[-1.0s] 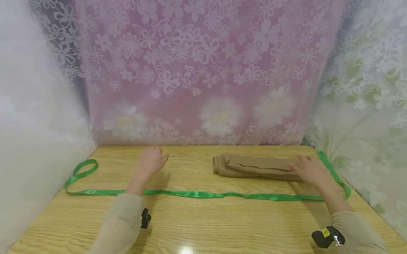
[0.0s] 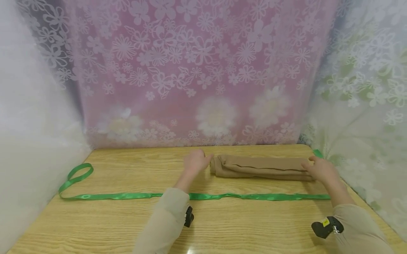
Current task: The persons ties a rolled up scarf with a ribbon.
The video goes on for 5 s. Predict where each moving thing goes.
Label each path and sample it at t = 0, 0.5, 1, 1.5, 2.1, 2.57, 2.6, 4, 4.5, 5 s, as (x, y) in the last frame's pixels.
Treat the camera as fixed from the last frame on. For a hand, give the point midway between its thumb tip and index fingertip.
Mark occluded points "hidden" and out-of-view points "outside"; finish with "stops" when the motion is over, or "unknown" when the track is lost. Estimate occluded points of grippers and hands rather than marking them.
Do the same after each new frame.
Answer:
rolled tan scarf: (262, 167) (262, 167) (263, 167) (262, 167) (262, 168) (256, 170) (255, 170) (222, 175) (210, 182) (208, 186)
left hand: (213, 160) (226, 165) (222, 161) (223, 164) (221, 161) (214, 156) (214, 156) (198, 146) (198, 144) (203, 146)
right hand: (309, 160) (309, 164) (305, 172) (309, 173) (311, 163) (305, 160) (305, 159) (264, 160) (244, 172) (233, 187)

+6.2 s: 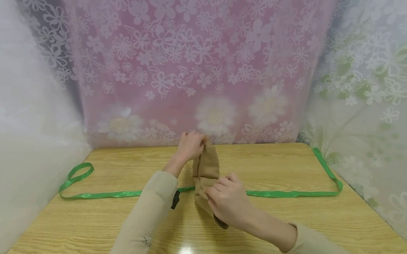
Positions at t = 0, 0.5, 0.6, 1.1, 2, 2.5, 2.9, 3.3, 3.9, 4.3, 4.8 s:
rolled tan scarf: (205, 183) (207, 185) (207, 185) (208, 187) stops
left hand: (209, 142) (205, 148) (206, 149) (207, 150) (205, 160) (206, 159) (206, 161) (206, 164) (196, 164) (184, 171) (185, 186)
right hand: (212, 193) (204, 213) (203, 217) (202, 227) (206, 236) (204, 239) (204, 244) (205, 248) (215, 232) (230, 205) (238, 195)

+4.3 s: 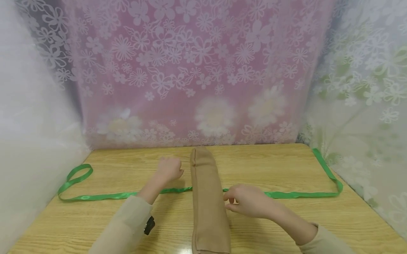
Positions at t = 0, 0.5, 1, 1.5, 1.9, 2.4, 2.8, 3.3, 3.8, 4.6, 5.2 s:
left hand: (184, 172) (185, 187) (186, 190) (185, 189) (175, 184) (162, 181) (156, 181) (143, 182) (137, 182) (142, 167) (146, 155)
right hand: (230, 206) (239, 196) (241, 194) (246, 192) (251, 192) (258, 189) (267, 187) (279, 187) (288, 185) (281, 170) (281, 162)

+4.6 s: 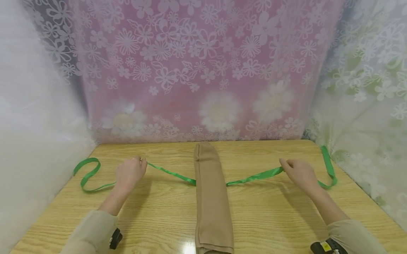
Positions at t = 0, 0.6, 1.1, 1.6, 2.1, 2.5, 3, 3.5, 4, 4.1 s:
green satin ribbon: (192, 181) (193, 180) (192, 179) (193, 179) (193, 179) (194, 178) (194, 177) (193, 174) (213, 158) (213, 158)
left hand: (146, 162) (150, 150) (155, 143) (163, 141) (175, 137) (187, 135) (197, 137) (210, 145) (216, 146) (217, 145)
right hand: (286, 167) (286, 159) (284, 155) (276, 149) (263, 143) (255, 143) (245, 144) (230, 148) (220, 151) (219, 151)

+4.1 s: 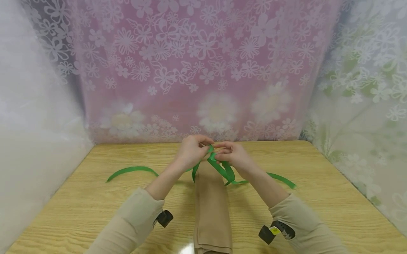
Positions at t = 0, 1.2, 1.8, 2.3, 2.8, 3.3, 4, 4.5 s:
green satin ribbon: (212, 158) (216, 160) (213, 159) (206, 165) (207, 170) stops
left hand: (216, 146) (221, 146) (209, 153) (195, 159) (179, 165) (172, 170) (165, 168) (156, 166)
right hand: (218, 151) (219, 149) (224, 153) (233, 153) (245, 154) (258, 156) (269, 155) (277, 155)

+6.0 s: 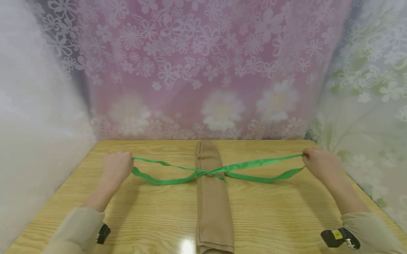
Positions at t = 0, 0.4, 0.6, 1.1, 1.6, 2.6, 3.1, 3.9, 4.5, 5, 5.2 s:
left hand: (128, 163) (114, 166) (110, 166) (106, 167) (103, 170) (106, 175) (117, 176) (122, 178) (171, 169) (187, 180) (187, 183)
right hand: (307, 156) (322, 161) (328, 162) (336, 162) (346, 171) unknown

